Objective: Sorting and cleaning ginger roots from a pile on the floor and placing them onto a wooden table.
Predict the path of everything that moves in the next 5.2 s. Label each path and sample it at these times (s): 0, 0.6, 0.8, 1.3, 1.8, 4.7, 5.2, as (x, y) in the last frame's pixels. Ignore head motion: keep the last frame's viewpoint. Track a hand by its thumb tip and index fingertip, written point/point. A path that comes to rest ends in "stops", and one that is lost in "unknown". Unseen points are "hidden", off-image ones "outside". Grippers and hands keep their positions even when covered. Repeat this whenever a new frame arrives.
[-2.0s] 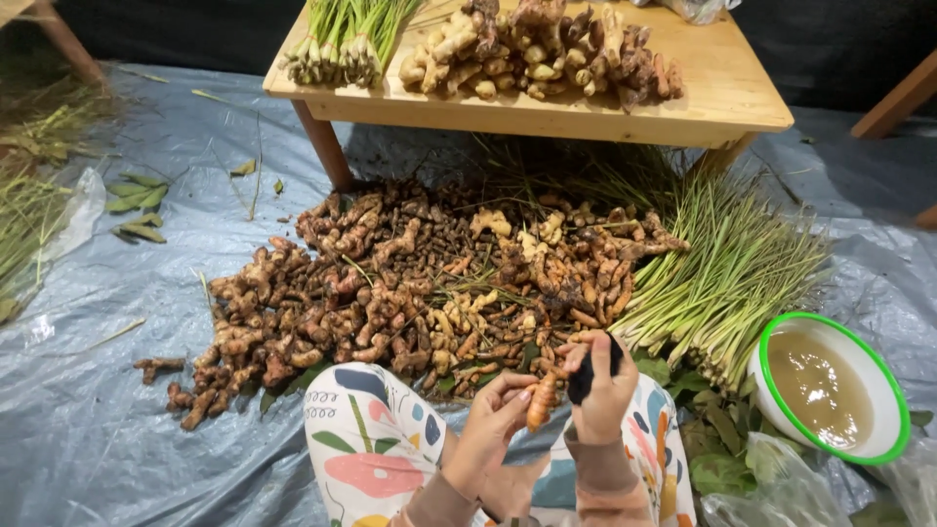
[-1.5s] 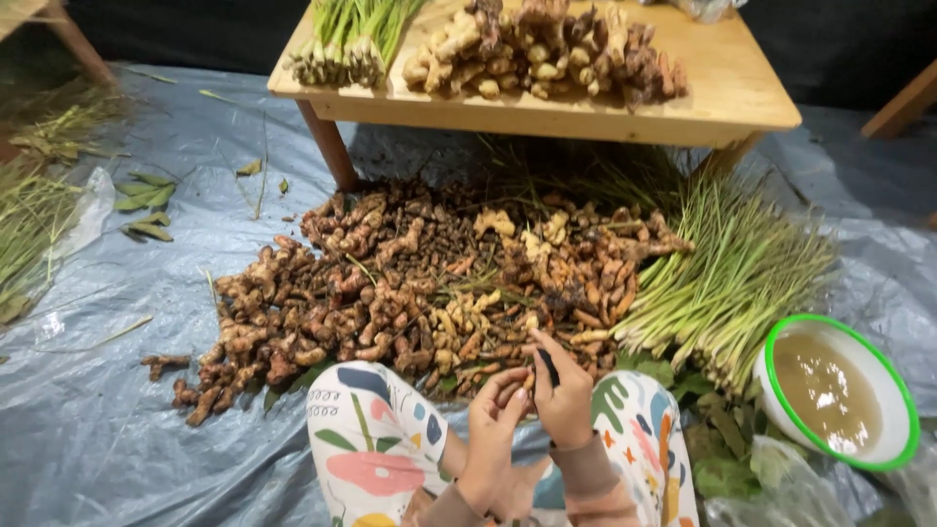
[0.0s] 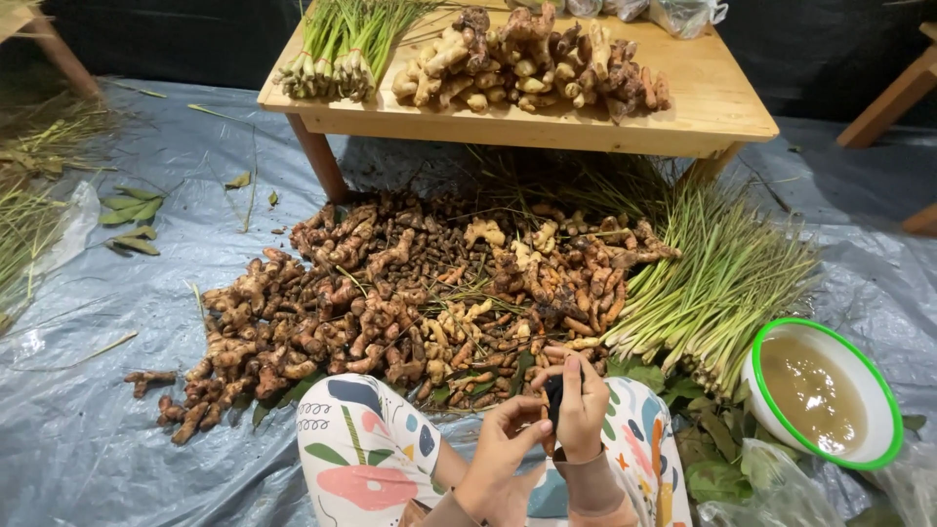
black scrubbing pad: (555, 398) (554, 399) (580, 392) (573, 395) (535, 401) hidden (650, 225)
stubby orange root: (548, 427) (529, 412) (542, 431) (547, 410) (523, 411) (650, 81) (650, 81)
left hand: (544, 428)/(545, 408) (530, 416)/(534, 407) (533, 420)/(535, 410) (533, 414)/(541, 402) (519, 409)/(525, 398) unknown
right hand: (572, 361)/(548, 354) (541, 382)/(536, 370) (574, 365)/(567, 359) (565, 373)/(547, 376) (539, 371)/(516, 371) (652, 218)/(663, 216) (641, 226)/(652, 221)

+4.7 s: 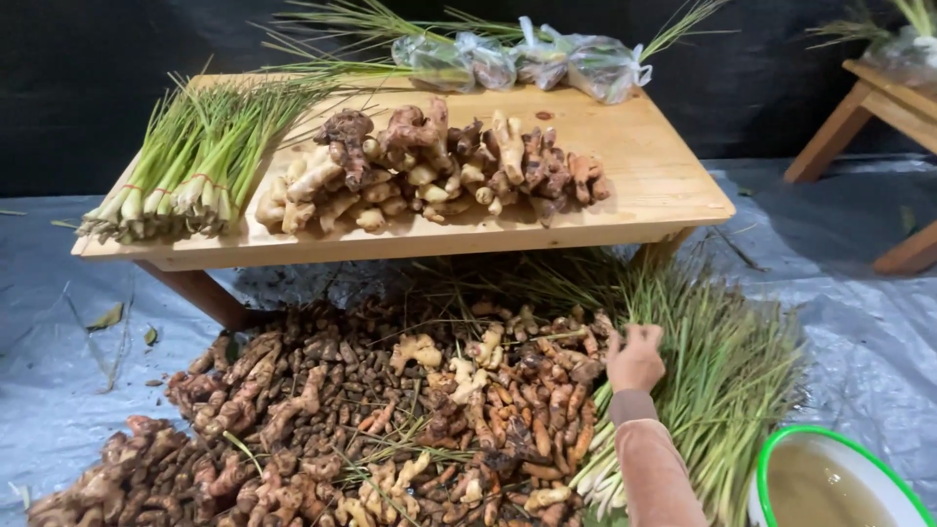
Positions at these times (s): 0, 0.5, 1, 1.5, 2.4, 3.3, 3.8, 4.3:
black scrubbing pad: hidden (611, 348) outside outside outside outside outside outside
right hand: (613, 339)/(626, 334) (600, 350)/(613, 341) outside outside outside outside outside outside

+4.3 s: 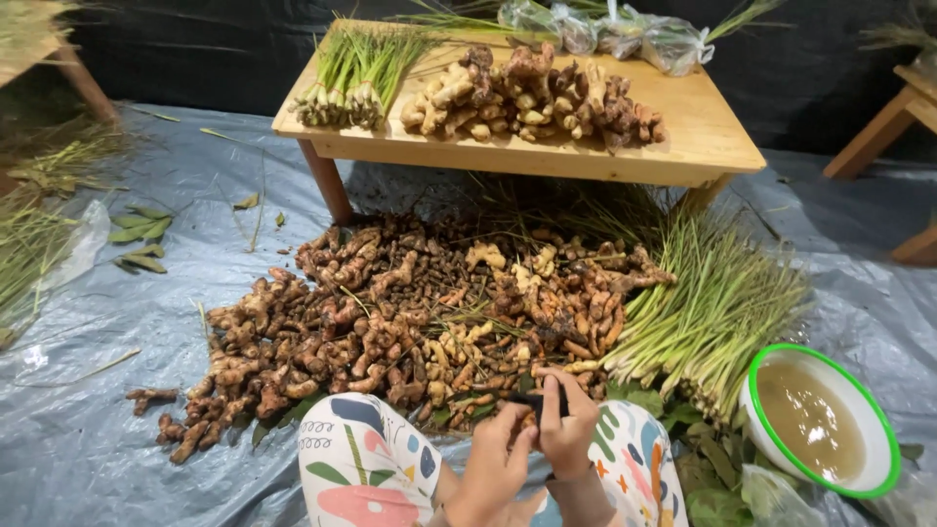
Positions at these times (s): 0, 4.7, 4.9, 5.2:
black scrubbing pad: (548, 400) (625, 339) (614, 359) (567, 405)
small orange root: (524, 425) (656, 143) stops
small orange root: hidden (623, 318) (605, 331) (551, 369)
right hand: (547, 385)/(540, 374) (622, 319)/(622, 335) (605, 338)/(603, 339) (553, 389)/(555, 380)

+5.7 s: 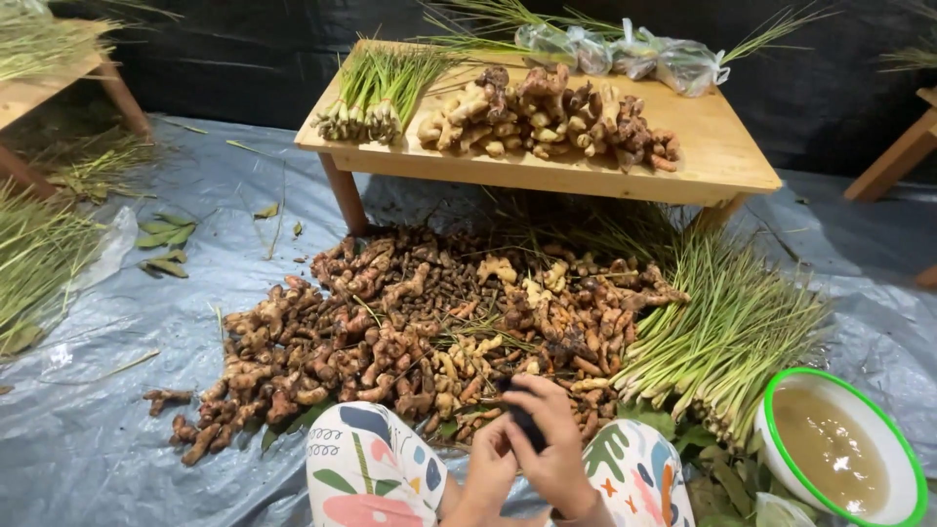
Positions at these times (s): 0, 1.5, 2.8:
black scrubbing pad: (524, 420) (585, 425) (556, 448)
small orange root: (511, 426) (543, 436) (533, 456)
left hand: (527, 441)/(534, 423) (541, 449)/(544, 425) (530, 443)/(538, 449)
right hand: (509, 427)/(503, 398) (594, 403)/(582, 389) (540, 432)/(547, 420)

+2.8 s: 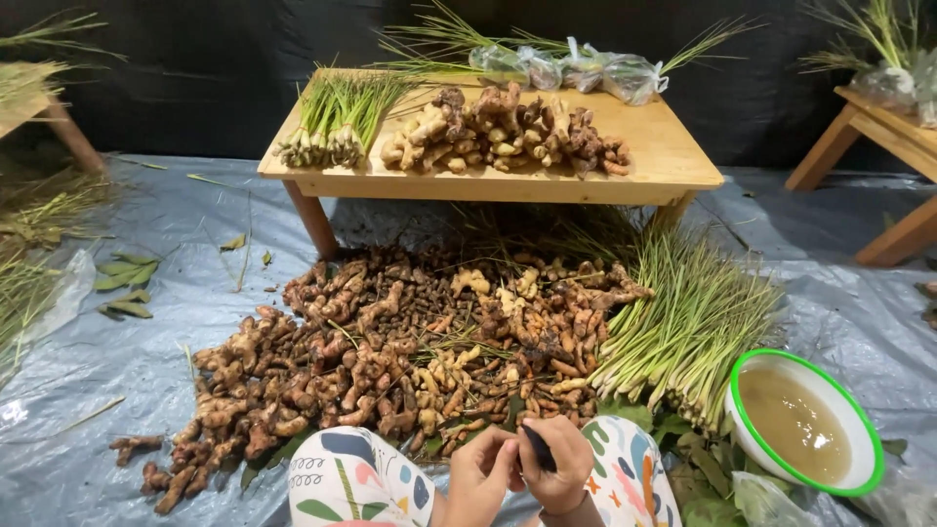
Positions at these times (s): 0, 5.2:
black scrubbing pad: (537, 448) (553, 352)
left hand: (513, 446)/(521, 452) (618, 202)/(622, 201)
right hand: (521, 434)/(527, 422) (546, 343)/(543, 347)

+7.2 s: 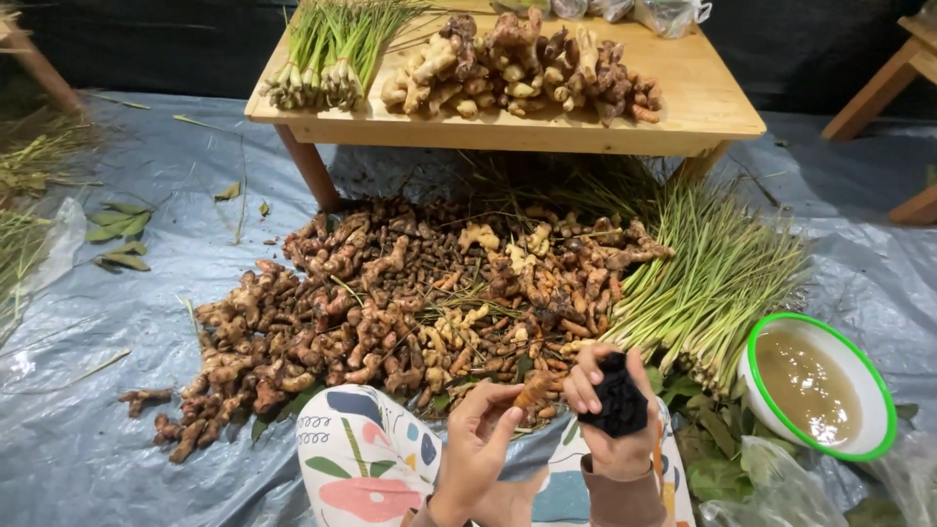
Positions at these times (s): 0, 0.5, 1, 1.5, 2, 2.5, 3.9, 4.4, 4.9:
black scrubbing pad: (616, 398) (595, 370) (609, 378) (546, 393) (572, 404) (589, 382) hidden hidden hidden
long orange root: (531, 394) (554, 392) (553, 394) (513, 358) (518, 368) (555, 409) (473, 417) (512, 399) (519, 367)
left hand: (517, 413)/(524, 392) (535, 423)/(540, 408) (520, 412)/(530, 395) (522, 388)/(520, 357) (522, 401)/(517, 376) (540, 431)/(550, 414) (470, 443)/(478, 435) (506, 417)/(514, 415) (518, 387)/(526, 375)
right hand: (634, 358)/(598, 353) (576, 340)/(577, 333) (597, 350)/(591, 330) (521, 376)/(528, 364) (582, 386)/(570, 365) (574, 353)/(570, 348) unknown

